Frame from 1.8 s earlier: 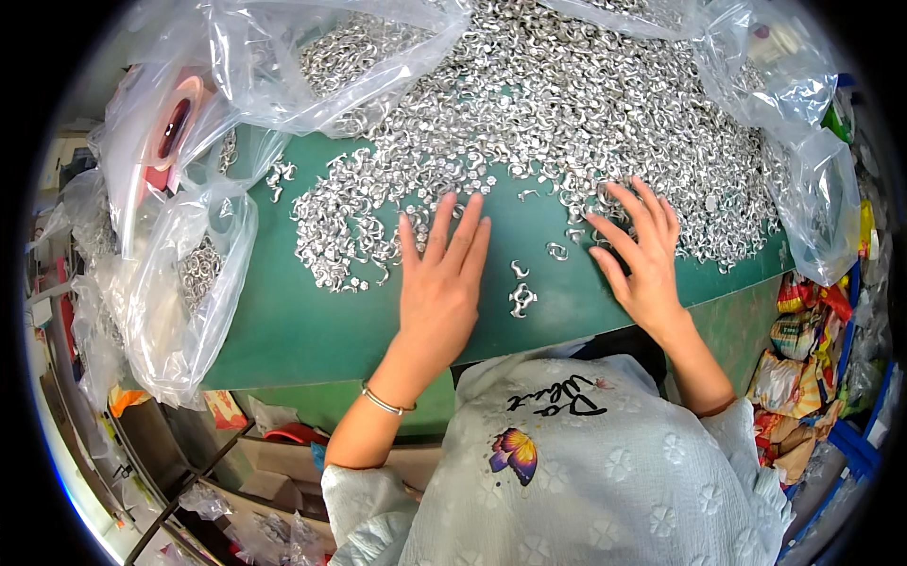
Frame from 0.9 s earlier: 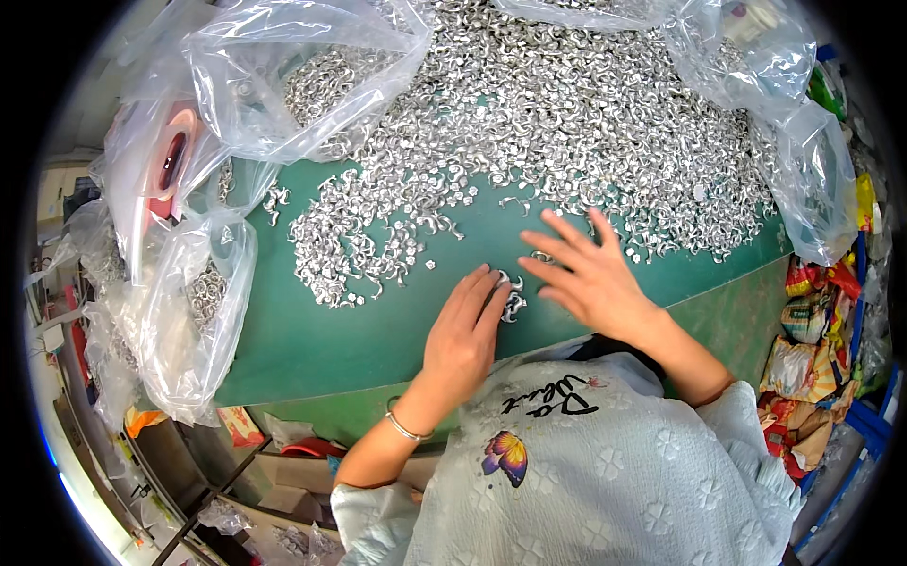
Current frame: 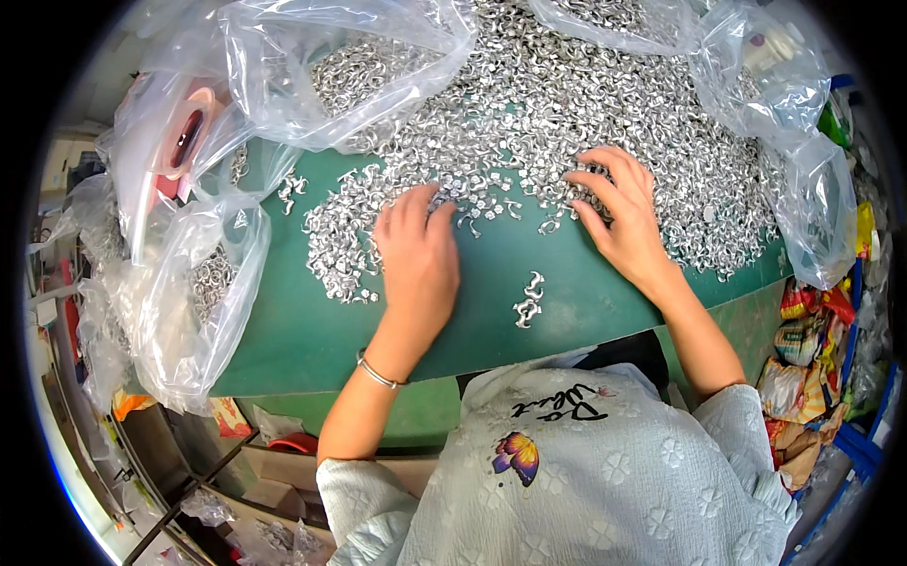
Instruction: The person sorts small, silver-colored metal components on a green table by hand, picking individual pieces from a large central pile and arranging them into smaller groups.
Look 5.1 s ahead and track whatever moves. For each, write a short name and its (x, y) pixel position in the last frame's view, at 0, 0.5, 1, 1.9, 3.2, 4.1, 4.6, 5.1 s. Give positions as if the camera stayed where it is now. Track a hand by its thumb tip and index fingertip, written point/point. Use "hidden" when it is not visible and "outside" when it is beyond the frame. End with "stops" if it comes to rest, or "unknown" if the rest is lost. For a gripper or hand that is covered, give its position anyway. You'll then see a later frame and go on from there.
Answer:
left hand: (448, 229)/(451, 203) (494, 260)/(508, 220) (524, 301)/(533, 270) (544, 337)/(563, 315) (550, 326)/(560, 289) (445, 258)/(445, 230) (503, 308)/(505, 278) (442, 248)/(439, 208)
right hand: (579, 206)/(571, 180) (573, 240)/(561, 214) (566, 256)/(563, 242) (572, 237)/(575, 224) (591, 228)/(586, 211) (476, 241)/(468, 226) (524, 271)/(524, 255) (501, 192)/(488, 158)

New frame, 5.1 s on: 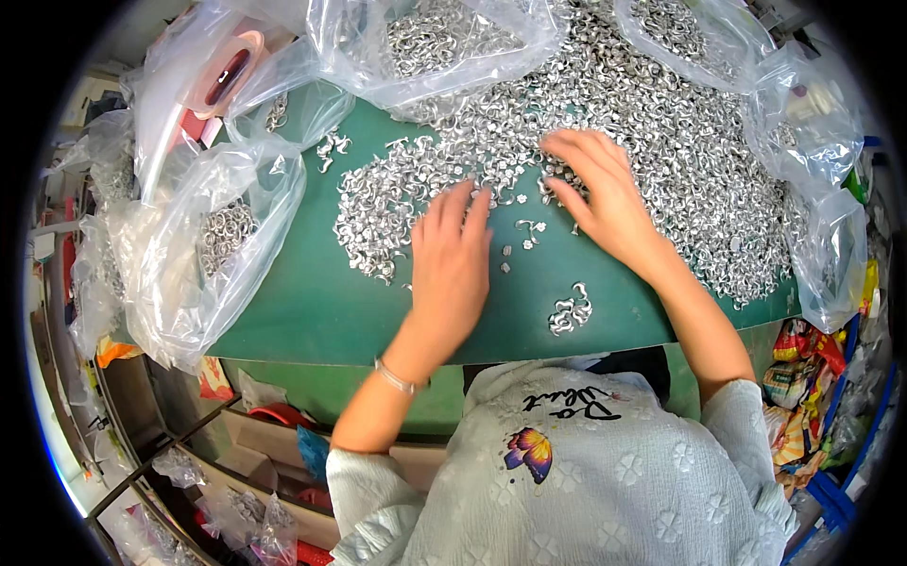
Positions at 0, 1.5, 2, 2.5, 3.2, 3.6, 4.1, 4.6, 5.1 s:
curved silver metal piece: hidden hidden (476, 178) (527, 245) hidden hidden hidden hidden hidden
left hand: (483, 233)/(488, 192) (473, 186)/(469, 167) (472, 180)/(469, 170) (520, 258)/(527, 241) (552, 297)/(562, 277) (550, 321)/(580, 287) (470, 182)/(476, 164) (471, 215)/(494, 176) (489, 189)/(491, 160)
right hand: (549, 189)/(542, 153) (581, 170)/(586, 167) (530, 167)/(535, 162) (591, 218)/(592, 214) (592, 247)/(588, 231) (604, 220)/(605, 210) (548, 178)/(554, 158) (558, 220)/(537, 186) (529, 154)/(528, 138)

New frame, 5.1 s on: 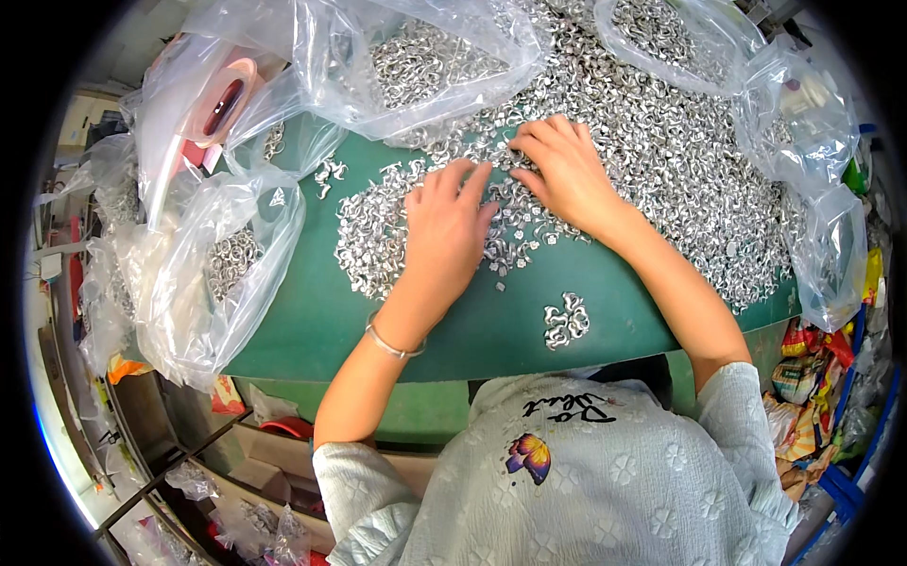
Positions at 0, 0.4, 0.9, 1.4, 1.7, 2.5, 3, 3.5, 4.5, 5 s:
curved silver metal piece: hidden hidden hidden (567, 193) (595, 248) (572, 278) stops
left hand: (484, 209)/(485, 181) (441, 216)/(445, 187) (468, 224)/(467, 199) (463, 228)/(464, 202) (476, 239)/(478, 212) (497, 231)/(499, 206) (473, 184)/(474, 155) (467, 176)/(469, 159) (500, 200)/(505, 188) (455, 191)/(453, 158)
right hand: (523, 172)/(521, 156) (606, 183)/(607, 174) (573, 197)/(576, 185) (571, 198)/(562, 182) (599, 253)/(588, 238) (589, 213)/(595, 201) (595, 263)/(598, 257) (577, 163)/(571, 155) (511, 179)/(510, 189) (489, 145)/(485, 139)

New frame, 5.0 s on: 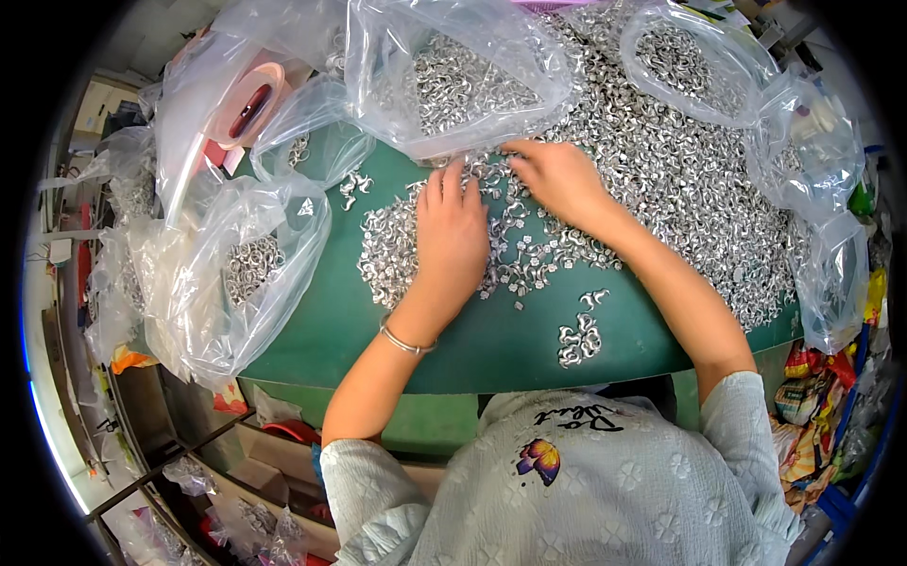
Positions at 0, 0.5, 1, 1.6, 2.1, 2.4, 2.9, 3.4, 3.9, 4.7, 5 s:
left hand: (476, 209)/(476, 178) (471, 179)/(463, 173) (311, 227)/(301, 221) (465, 271)/(473, 234) (453, 271)/(450, 251) (475, 260)/(474, 244) (445, 250)/(440, 233) (498, 290)/(489, 251) (430, 299)/(438, 270) (459, 313)/(455, 295) (455, 316)/(448, 298)
right hand: (511, 166)/(506, 160) (499, 186)/(496, 172) (513, 213)/(518, 205) (576, 226)/(537, 216) (529, 225)/(519, 213) (490, 260)/(491, 246) (488, 225)/(497, 216) (558, 176)/(555, 192) (561, 230)/(554, 215) (528, 257)/(527, 250) (547, 248)/(544, 246)

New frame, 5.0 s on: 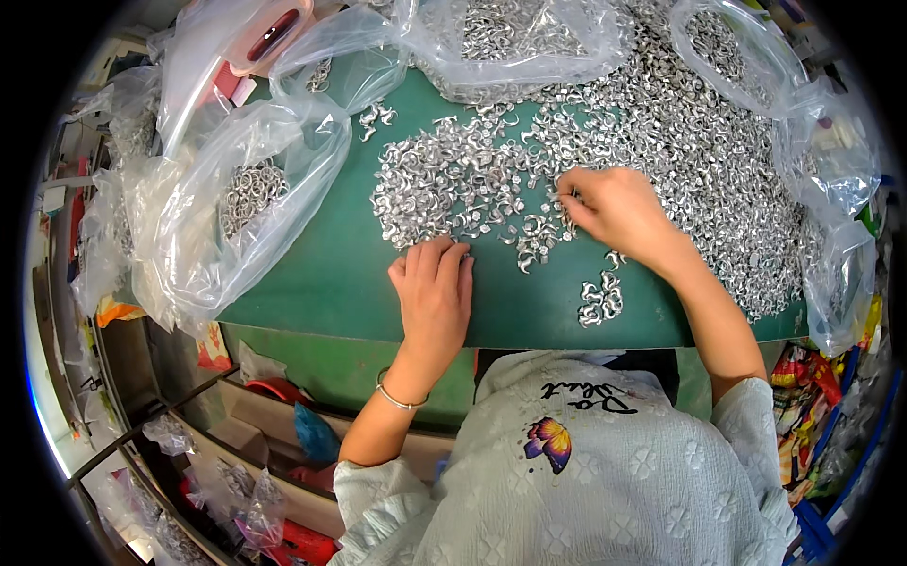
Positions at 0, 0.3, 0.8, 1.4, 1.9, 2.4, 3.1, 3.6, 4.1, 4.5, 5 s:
left hand: (469, 264)/(466, 243) (466, 267)/(461, 240) (522, 279)/(516, 259) (523, 270)/(523, 240) (508, 284)/(508, 261) (504, 307)/(501, 290) (487, 305)/(476, 287) (465, 296)/(456, 284) (477, 280)/(471, 253) (518, 287)/(517, 257) (545, 239)/(549, 219)
right hand: (574, 203)/(572, 200) (582, 223)/(579, 206) (582, 278)/(587, 264) (554, 268)/(563, 254) (536, 299)/(547, 283) (539, 300)/(543, 291) (499, 300)/(500, 292) (494, 246)/(488, 236) (566, 257)/(568, 242) (561, 223)/(559, 203) (529, 193)/(524, 173)

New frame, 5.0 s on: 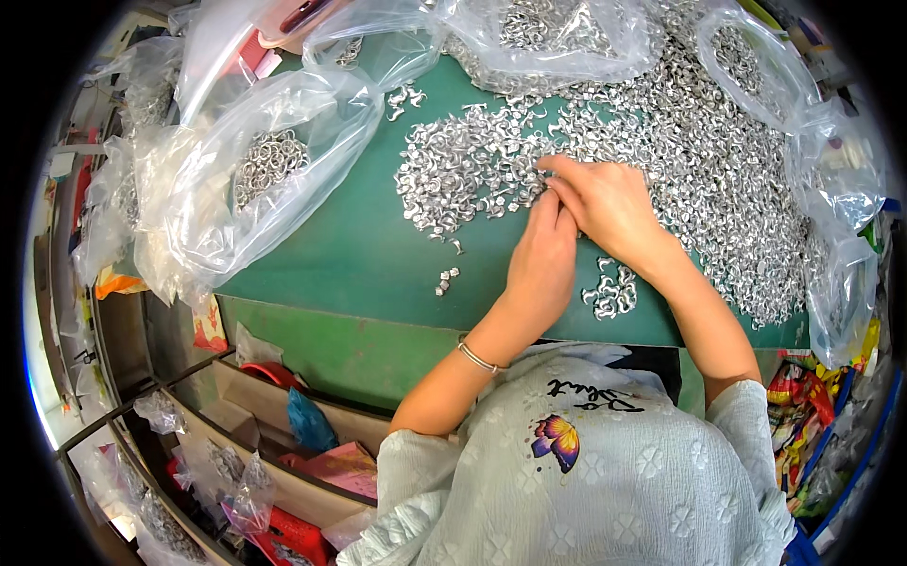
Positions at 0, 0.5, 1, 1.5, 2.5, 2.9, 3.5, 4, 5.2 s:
left hand: (566, 231)/(571, 211) (462, 219)/(462, 190) (449, 163)/(444, 145) (450, 159)/(443, 149) (450, 162)/(448, 141) (440, 148)/(442, 133) (501, 141)/(498, 128) (566, 250)/(570, 240) (590, 180)/(598, 155)
right hand: (555, 184)/(551, 164) (550, 166)/(556, 157) (547, 161)/(558, 155) (527, 150)/(528, 140) (533, 143)/(541, 128) (579, 181)/(585, 187) (578, 214)/(582, 207) (592, 237)/(598, 230) (629, 165)/(633, 151)

